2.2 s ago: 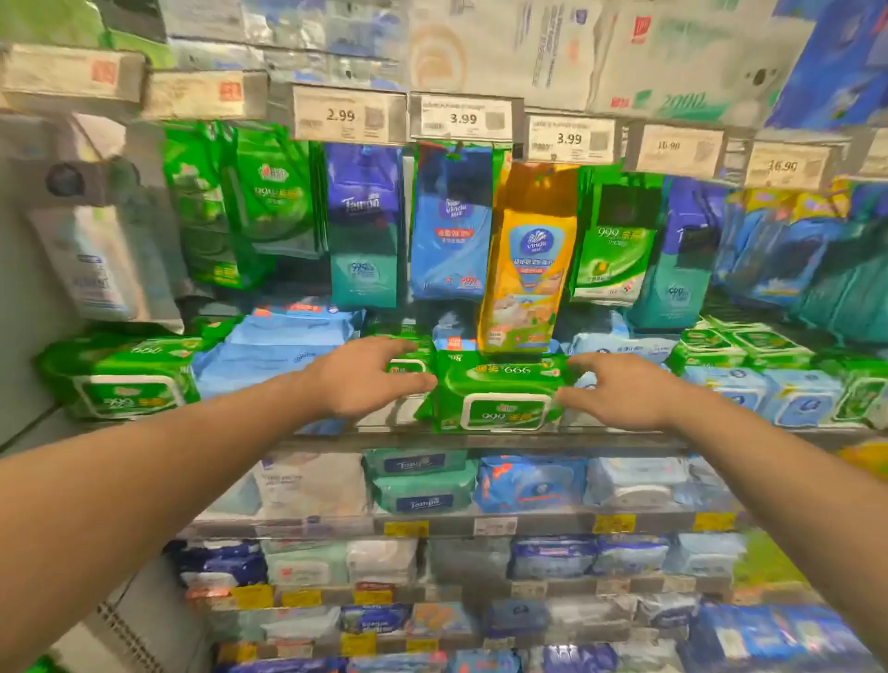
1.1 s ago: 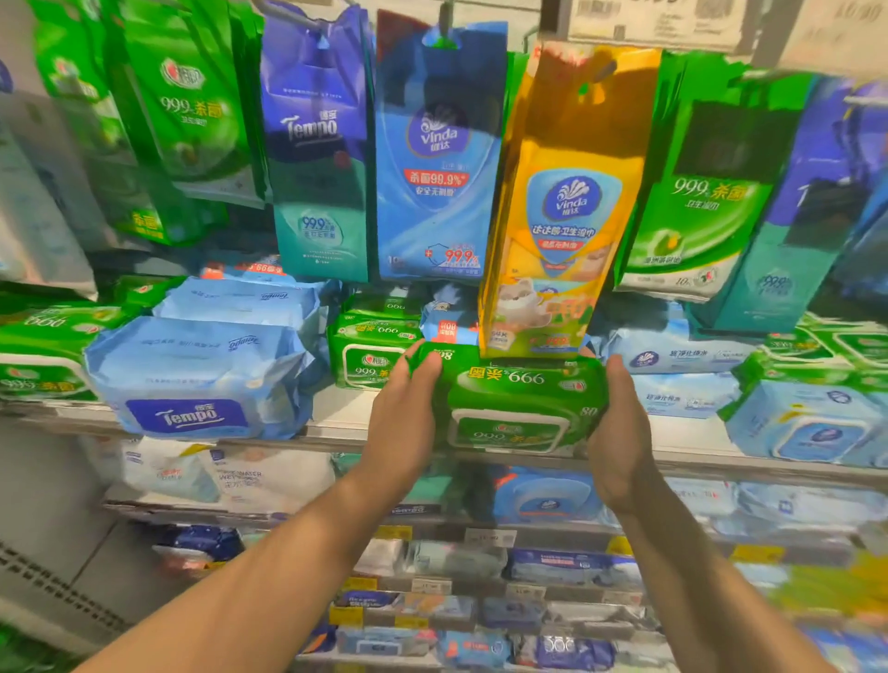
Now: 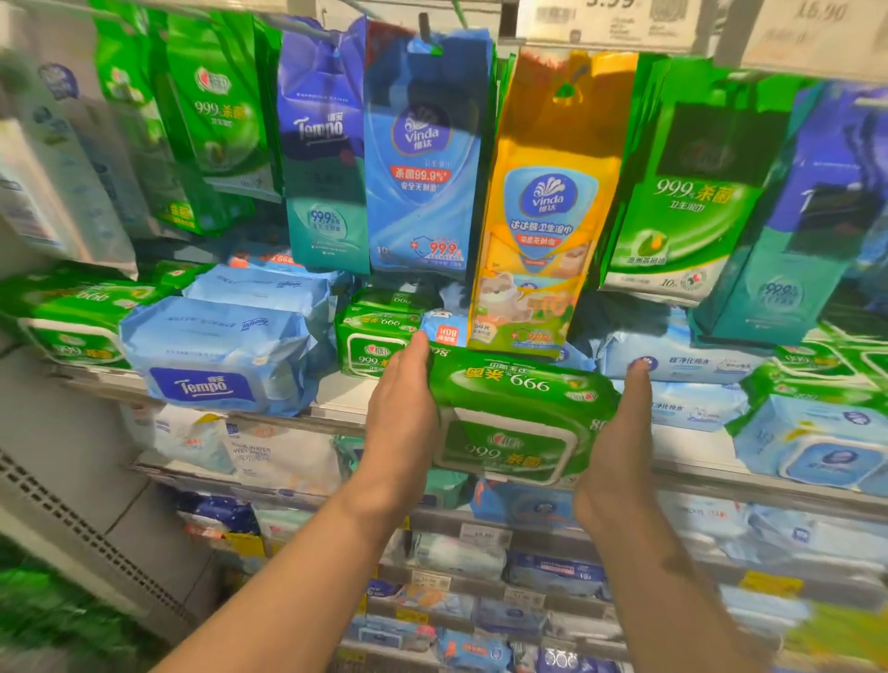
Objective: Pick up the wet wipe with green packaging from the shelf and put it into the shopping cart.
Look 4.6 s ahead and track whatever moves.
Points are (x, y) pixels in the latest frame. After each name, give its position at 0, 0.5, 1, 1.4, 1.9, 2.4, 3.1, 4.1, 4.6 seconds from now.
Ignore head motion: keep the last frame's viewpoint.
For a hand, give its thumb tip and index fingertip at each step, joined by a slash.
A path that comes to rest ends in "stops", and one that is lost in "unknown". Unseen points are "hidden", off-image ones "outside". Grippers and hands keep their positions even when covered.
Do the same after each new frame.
green and blue wet wipe packs: (519, 413) (406, 462) (242, 533) outside outside outside outside outside outside

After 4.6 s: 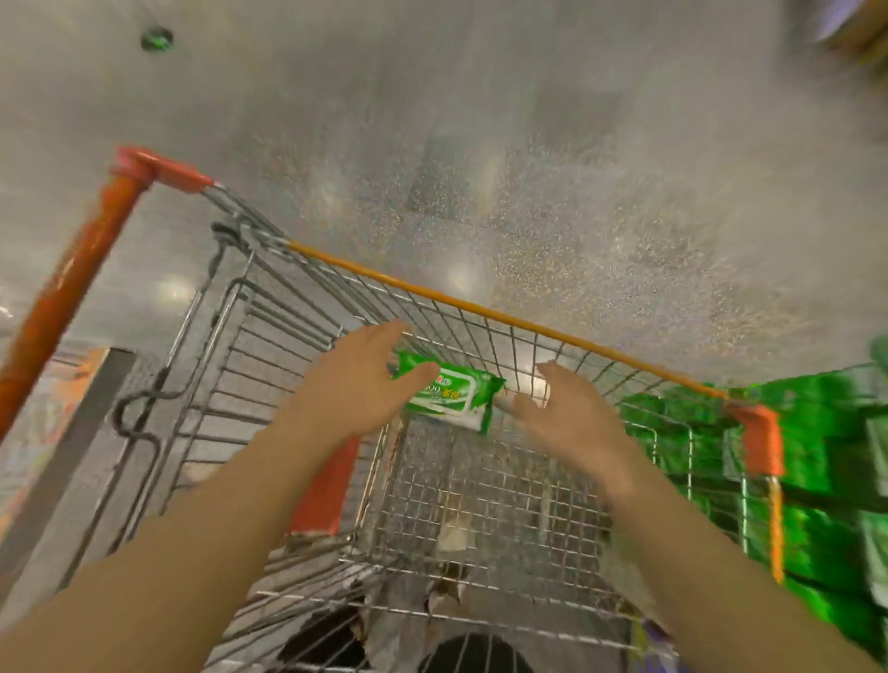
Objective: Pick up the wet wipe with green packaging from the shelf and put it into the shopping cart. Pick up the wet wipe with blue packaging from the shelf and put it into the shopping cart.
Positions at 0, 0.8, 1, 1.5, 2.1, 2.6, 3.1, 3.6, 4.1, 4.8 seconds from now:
left hand: (438, 363)/(403, 316) (412, 638)/(443, 321) unknown
right hand: (513, 392)/(538, 364) outside outside unknown

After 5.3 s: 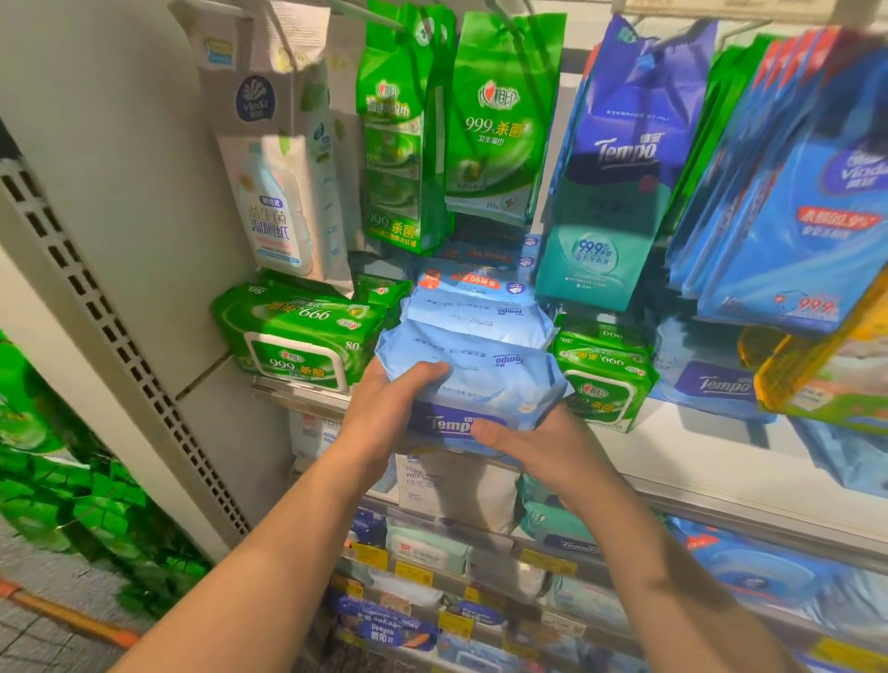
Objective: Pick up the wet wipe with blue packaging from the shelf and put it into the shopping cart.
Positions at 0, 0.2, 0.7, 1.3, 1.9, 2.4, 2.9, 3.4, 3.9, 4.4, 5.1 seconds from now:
blue Tempo wet wipe packs: (472, 377) (471, 377) (480, 391) (459, 466) outside hidden hidden outside outside outside outside
left hand: (442, 366)/(436, 342) (439, 356)/(432, 339) (444, 361)/(438, 337) (361, 381)/(390, 384) outside unknown
right hand: (479, 424)/(488, 383) (478, 427)/(486, 384) (475, 430)/(490, 375) (452, 551)/(489, 461) outside unknown

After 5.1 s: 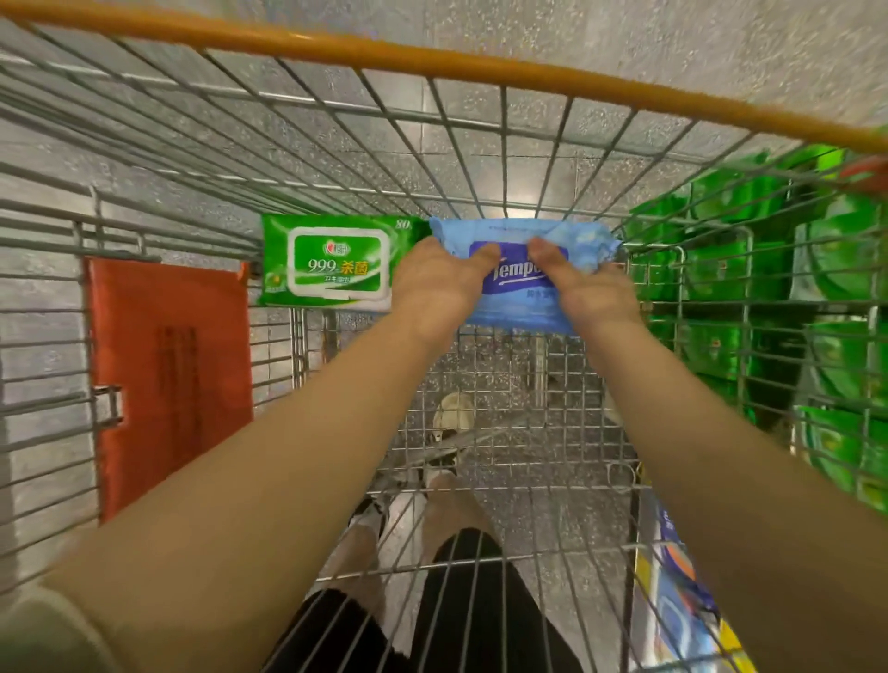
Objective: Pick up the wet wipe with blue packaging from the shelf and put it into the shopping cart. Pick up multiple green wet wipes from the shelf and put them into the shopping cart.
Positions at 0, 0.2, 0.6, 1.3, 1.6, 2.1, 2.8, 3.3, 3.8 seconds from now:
left hand: (495, 239)/(468, 255) (486, 240)/(461, 241) (483, 220)/(403, 162) unknown
right hand: (533, 238)/(568, 264) (520, 225)/(568, 257) (568, 249)/(605, 227) unknown

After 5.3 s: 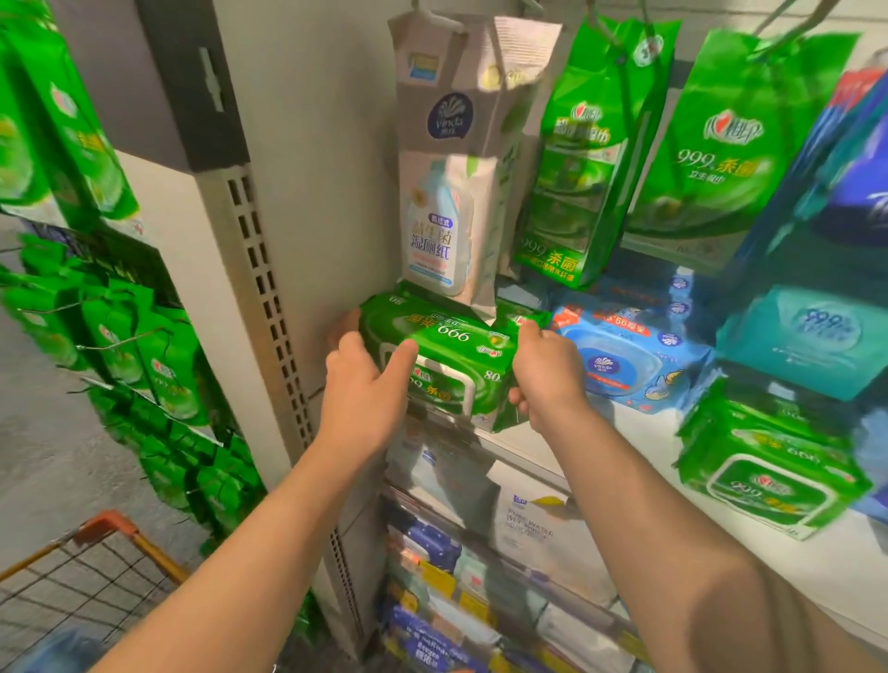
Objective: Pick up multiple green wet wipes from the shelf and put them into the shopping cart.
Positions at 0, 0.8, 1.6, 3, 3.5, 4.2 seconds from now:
two green wet wipe packs: (447, 354) (489, 373) (496, 367) (630, 538) outside hidden
left hand: (409, 338)/(379, 348) (443, 331)/(403, 299) (466, 393)/(478, 362) (588, 577)/(578, 452) outside unknown
right hand: (532, 322)/(514, 353) (584, 355)/(582, 369) (504, 428)/(562, 357) (649, 585)/(677, 560) outside unknown

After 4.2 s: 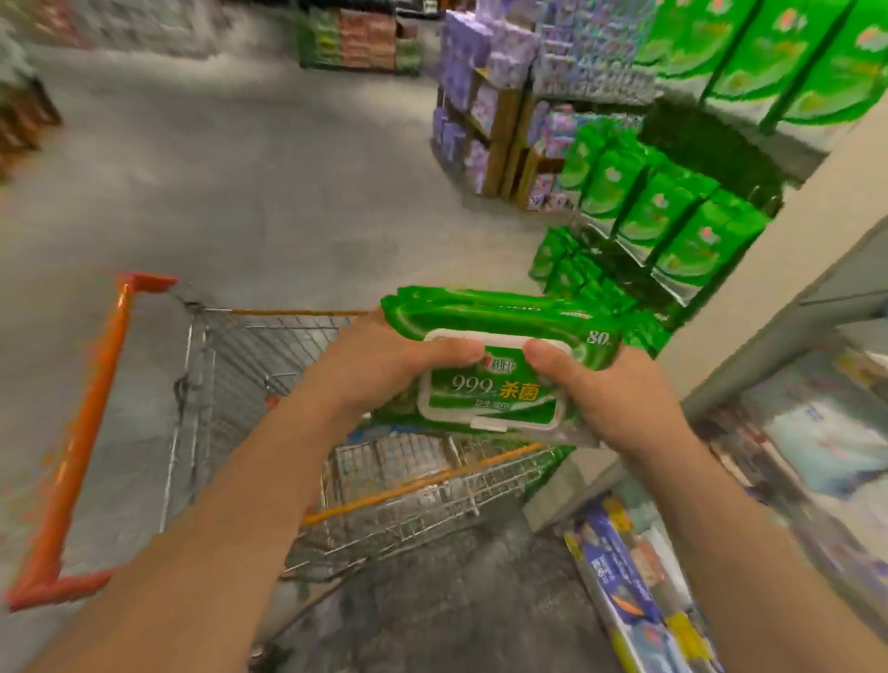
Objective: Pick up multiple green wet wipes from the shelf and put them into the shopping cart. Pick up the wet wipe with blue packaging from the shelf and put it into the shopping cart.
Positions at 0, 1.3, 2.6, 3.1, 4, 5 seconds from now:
two green wet wipe packs: (497, 368) (384, 445) (362, 440) (354, 450) (354, 450) hidden
left hand: (495, 361)/(480, 334) (379, 398)/(363, 407) (357, 398)/(341, 392) (334, 293)/(305, 269) (648, 315)/(630, 253) outside
right hand: (537, 347)/(546, 361) (390, 396)/(399, 410) (385, 394)/(396, 406) (374, 274)/(391, 269) (695, 303)/(729, 294) unknown

